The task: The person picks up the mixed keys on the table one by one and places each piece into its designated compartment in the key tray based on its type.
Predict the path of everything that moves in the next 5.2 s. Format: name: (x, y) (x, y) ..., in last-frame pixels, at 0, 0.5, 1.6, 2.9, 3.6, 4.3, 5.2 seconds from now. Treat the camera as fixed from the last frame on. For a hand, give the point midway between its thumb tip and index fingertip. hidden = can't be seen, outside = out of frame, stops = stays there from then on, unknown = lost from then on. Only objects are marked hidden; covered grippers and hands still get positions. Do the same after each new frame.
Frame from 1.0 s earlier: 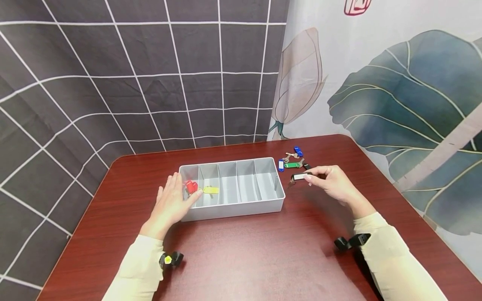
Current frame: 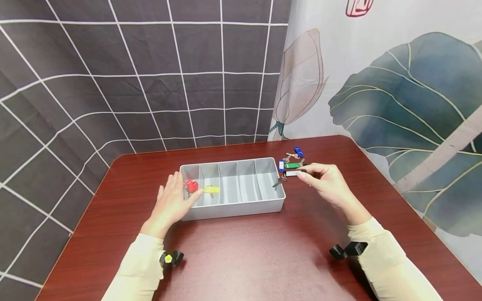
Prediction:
key with black tag: (291, 173) (284, 171) (251, 170) (235, 164) (231, 172) (233, 182) (229, 192)
right hand: (302, 173) (294, 172) (259, 170) (241, 162) (235, 171) (234, 176) (241, 170)

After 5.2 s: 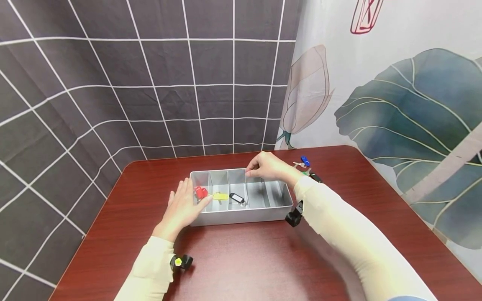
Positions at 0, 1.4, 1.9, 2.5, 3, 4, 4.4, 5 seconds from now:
right hand: (249, 176) (318, 174) (327, 175) (328, 173) (326, 175) (325, 180) stops

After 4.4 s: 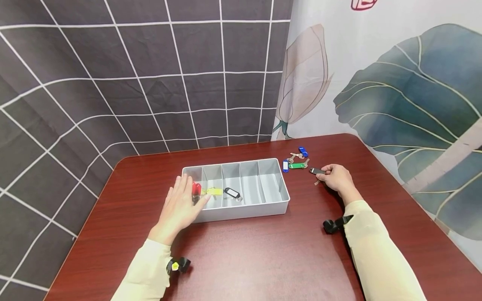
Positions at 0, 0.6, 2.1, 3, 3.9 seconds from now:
key with black tag: (317, 171) (316, 170) (319, 166) (317, 159) (312, 156)
right hand: (324, 174) (324, 172) (328, 169) (327, 158) (321, 154)

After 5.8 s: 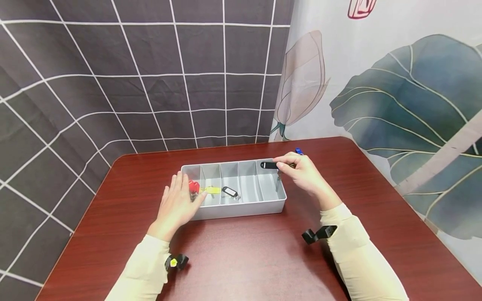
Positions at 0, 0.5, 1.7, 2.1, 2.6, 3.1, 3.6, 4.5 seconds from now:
key with black tag: (269, 166) (253, 168) (230, 176) (222, 173) (233, 178) (232, 183) (229, 198) (229, 198)
right hand: (278, 163) (262, 166) (238, 175) (231, 174) (240, 178) (239, 180) (240, 181) (246, 174)

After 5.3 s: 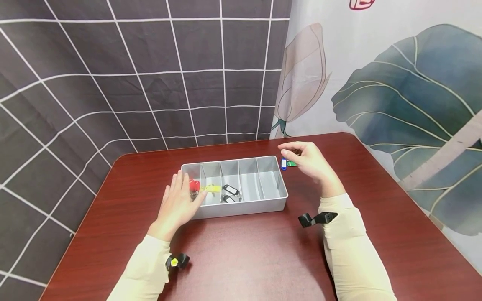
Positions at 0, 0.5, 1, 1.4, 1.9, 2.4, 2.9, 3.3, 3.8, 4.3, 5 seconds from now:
right hand: (283, 151) (295, 147) (298, 149) (302, 152) (304, 158) (305, 162) (303, 162) (303, 163) (303, 166) (304, 166) (306, 163)

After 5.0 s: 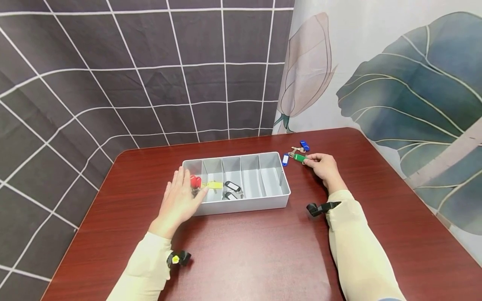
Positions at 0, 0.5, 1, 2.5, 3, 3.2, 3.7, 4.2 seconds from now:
key with green tag: (300, 158) (300, 158) (301, 153) (298, 143) (295, 141) (292, 141) (286, 141) (276, 146)
right hand: (309, 160) (310, 155) (312, 150) (310, 139) (306, 136) (304, 137) (297, 137) (287, 142)

